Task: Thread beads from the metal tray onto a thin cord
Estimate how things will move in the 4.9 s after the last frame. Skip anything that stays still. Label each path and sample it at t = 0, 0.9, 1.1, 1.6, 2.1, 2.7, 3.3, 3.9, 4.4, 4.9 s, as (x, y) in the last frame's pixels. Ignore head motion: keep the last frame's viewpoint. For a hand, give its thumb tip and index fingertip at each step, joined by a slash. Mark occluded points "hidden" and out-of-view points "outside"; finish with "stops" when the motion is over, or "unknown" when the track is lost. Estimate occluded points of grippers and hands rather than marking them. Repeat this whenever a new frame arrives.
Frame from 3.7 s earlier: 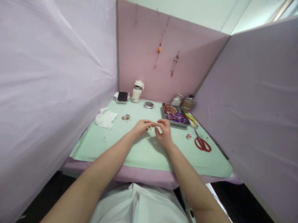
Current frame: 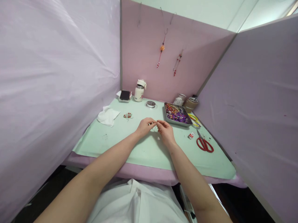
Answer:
thin green cord: (156, 126) (162, 132) (162, 132) (159, 128) (158, 127) (157, 127) (155, 127) (156, 127) (156, 128) (159, 130)
left hand: (157, 123)/(158, 125) (159, 129)/(159, 130) (160, 129)/(160, 130) (160, 127)/(161, 127) (158, 125)/(161, 124) (158, 126)/(160, 124) (156, 120)/(157, 119) (157, 122)/(157, 122) stops
right hand: (158, 123)/(157, 121) (181, 116)/(181, 117) (178, 116)/(178, 118) (164, 122)/(165, 122) (160, 122)/(160, 122) (159, 124)/(160, 124) (161, 123)/(161, 124) (159, 124)/(159, 123) (158, 124)/(159, 125) (166, 121)/(166, 123)

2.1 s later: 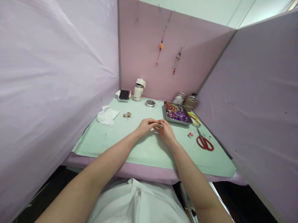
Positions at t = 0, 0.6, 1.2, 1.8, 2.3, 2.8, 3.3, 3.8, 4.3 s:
left hand: (158, 124)/(160, 123) (157, 125)/(160, 123) (155, 119)/(156, 118) (156, 121)/(156, 121) (157, 123)/(158, 124) (157, 123)/(156, 123) stops
right hand: (160, 121)/(160, 121) (159, 123)/(160, 123) (161, 122)/(161, 123) (159, 123)/(159, 122) (158, 124)/(159, 124) (165, 120)/(166, 122) (167, 120)/(168, 122) (166, 120)/(167, 122) (162, 120)/(163, 122)

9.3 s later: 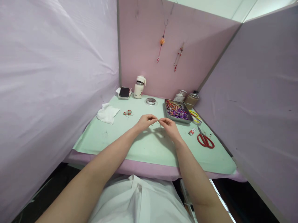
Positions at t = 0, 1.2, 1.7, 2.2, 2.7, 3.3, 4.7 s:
thin green cord: (157, 123) (154, 127) (153, 125) (153, 125) (150, 125) (153, 122) (154, 125)
left hand: (158, 120)/(158, 121) (157, 118)/(157, 119) (155, 120)/(154, 120) (156, 120)/(155, 121) (154, 117)/(152, 119) (152, 115)/(151, 116) (155, 118)/(155, 118)
right hand: (160, 121)/(160, 122) (159, 122)/(159, 124) (158, 124)/(155, 121) (153, 124)/(151, 125) (150, 129)/(148, 129) (158, 125)/(157, 127) (158, 122)/(158, 126)

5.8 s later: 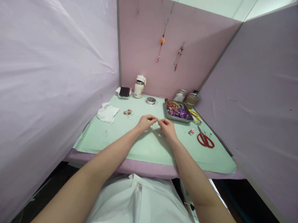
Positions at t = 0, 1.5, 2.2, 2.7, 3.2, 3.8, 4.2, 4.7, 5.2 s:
right hand: (158, 120)/(158, 123) (160, 121)/(161, 121) (162, 117)/(161, 118) (160, 120)/(161, 120) (159, 120)/(160, 120) (158, 121)/(158, 123) (159, 121)/(159, 119) (160, 120)/(161, 121) (166, 118)/(166, 120)

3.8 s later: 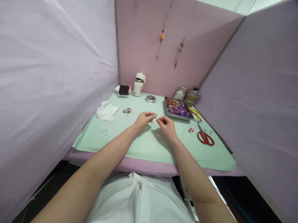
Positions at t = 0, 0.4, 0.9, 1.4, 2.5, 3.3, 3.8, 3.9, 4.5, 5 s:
thin green cord: (155, 123) (155, 122) (156, 123) (160, 121) (158, 121) (159, 117) (157, 111) (157, 111) (153, 123) (146, 120)
left hand: (157, 115)/(157, 115) (158, 118)/(158, 118) (158, 118)/(157, 118) (157, 119)/(156, 119) (157, 116)/(157, 118) (157, 115)/(157, 117) (144, 108)/(144, 110) (144, 108)/(144, 110) (152, 115)/(151, 112) (158, 119)/(158, 119)
right hand: (157, 120)/(158, 122) (159, 119)/(158, 117) (160, 118)/(160, 119) (165, 116)/(166, 118) (161, 118)/(161, 120) (163, 116)/(163, 119) (173, 114)/(172, 116) (174, 114)/(173, 116) (161, 119)/(160, 121) (159, 120)/(158, 122)

